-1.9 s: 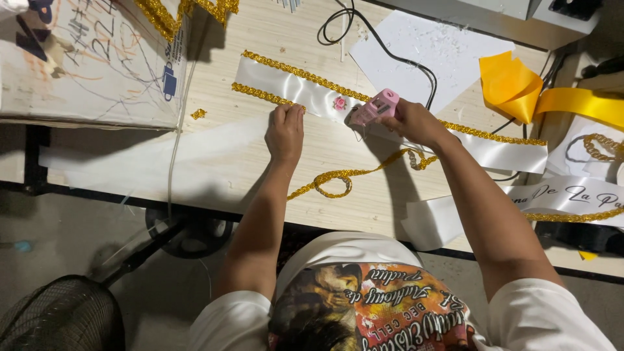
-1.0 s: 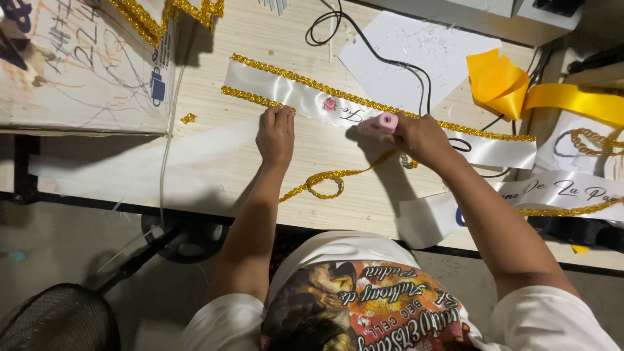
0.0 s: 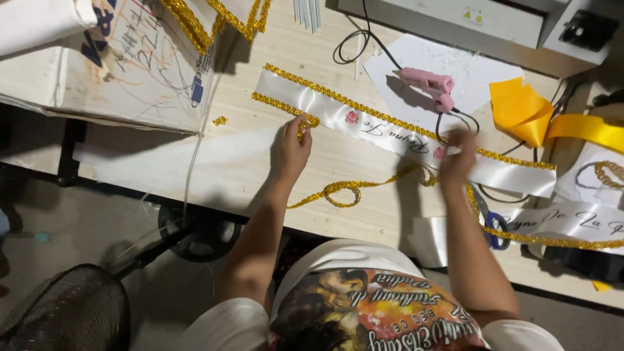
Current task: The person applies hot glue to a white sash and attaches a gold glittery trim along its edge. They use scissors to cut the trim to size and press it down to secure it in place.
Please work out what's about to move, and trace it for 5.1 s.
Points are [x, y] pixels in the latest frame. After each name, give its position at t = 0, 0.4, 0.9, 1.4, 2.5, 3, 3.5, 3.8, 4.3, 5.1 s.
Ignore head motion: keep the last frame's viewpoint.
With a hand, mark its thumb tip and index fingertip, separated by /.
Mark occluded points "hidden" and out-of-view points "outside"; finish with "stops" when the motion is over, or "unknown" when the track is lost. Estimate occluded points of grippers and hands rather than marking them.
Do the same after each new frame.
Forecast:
long gold glittery trim: [341, 187] [328, 194] [327, 195] [333, 187] [362, 180] [363, 169] [362, 167] [363, 165] [359, 164] [352, 165]
left hand: [308, 131]/[302, 114] [306, 141]/[301, 125] [301, 133]/[306, 122] [305, 138]/[314, 125] [305, 138]/[319, 125] [306, 136]/[319, 124] [304, 135]/[318, 124] [307, 136]/[316, 120] [323, 126]/[309, 102] [336, 132]/[316, 89]
right hand: [450, 137]/[449, 133] [318, 153]/[313, 150] [319, 145]/[318, 151] [345, 154]/[344, 159] [381, 149]/[385, 154] [377, 150]/[384, 154] [376, 150]/[382, 155] [375, 149]/[384, 151] [369, 156]/[374, 144] [365, 159]/[361, 134]

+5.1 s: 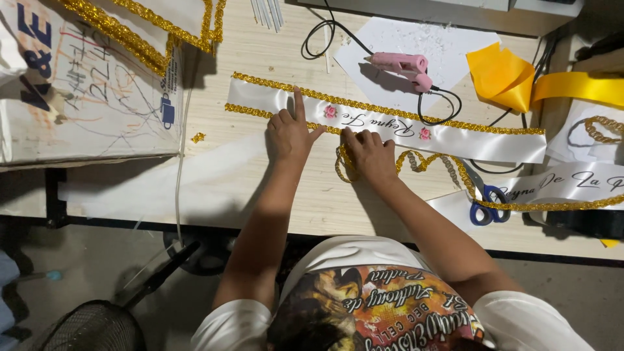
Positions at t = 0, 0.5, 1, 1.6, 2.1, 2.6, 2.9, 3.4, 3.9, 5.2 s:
long gold glittery trim: [344, 160] [340, 162] [345, 161] [349, 162] [345, 159] [375, 150] [382, 157] [384, 155] [363, 171] [361, 152]
left hand: [323, 129]/[295, 89] [324, 130]/[296, 91] [313, 126]/[289, 97] [287, 136]/[290, 120] [293, 141]/[296, 128] [295, 143]/[297, 128] [294, 141]/[295, 127] [237, 117]/[231, 118] [276, 124]/[280, 121] [363, 170]/[369, 166]
right hand: [356, 151]/[349, 127] [352, 153]/[340, 129] [354, 153]/[353, 130] [369, 162]/[365, 138] [356, 150]/[354, 143] [326, 152]/[324, 139] [339, 157]/[337, 146] [342, 155]/[341, 144] [350, 143]/[349, 133] [373, 156]/[376, 158]

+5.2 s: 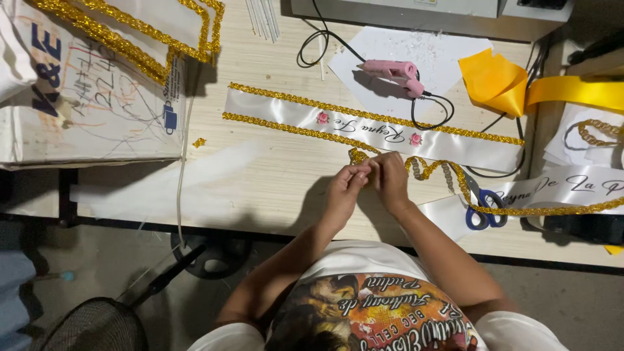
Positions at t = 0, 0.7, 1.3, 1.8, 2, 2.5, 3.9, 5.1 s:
white satin sash printed Reyna Fe: [372, 130] [372, 130] [367, 128] [340, 117] [341, 118] [346, 121] stops
long gold glittery trim: [361, 157] [355, 173] [364, 164] [344, 153] [345, 154] [349, 162] [351, 169] [376, 155]
left hand: [362, 173]/[368, 170] [254, 134]/[239, 127] [228, 108]/[218, 104] [194, 89]/[188, 89] [234, 110]/[218, 101] [325, 139]/[328, 132] [301, 136]/[303, 132] [330, 142]/[327, 136]
right hand: [372, 160]/[374, 161] [328, 105]/[335, 110] [387, 156]/[385, 152] [349, 149]/[354, 143] [352, 149]/[354, 143] [359, 153]/[365, 149] [398, 182]/[399, 176] [394, 227]/[398, 223]

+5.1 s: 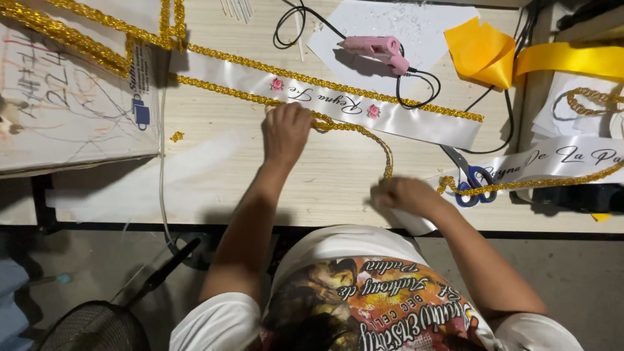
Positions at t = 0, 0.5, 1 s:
long gold glittery trim: [361, 130] [329, 135] [295, 178]
left hand: [312, 119]/[308, 113] [224, 115]/[228, 113] [213, 118]/[211, 112]
right hand: [384, 202]/[389, 198] [356, 143]/[356, 140] [326, 192]/[326, 167]

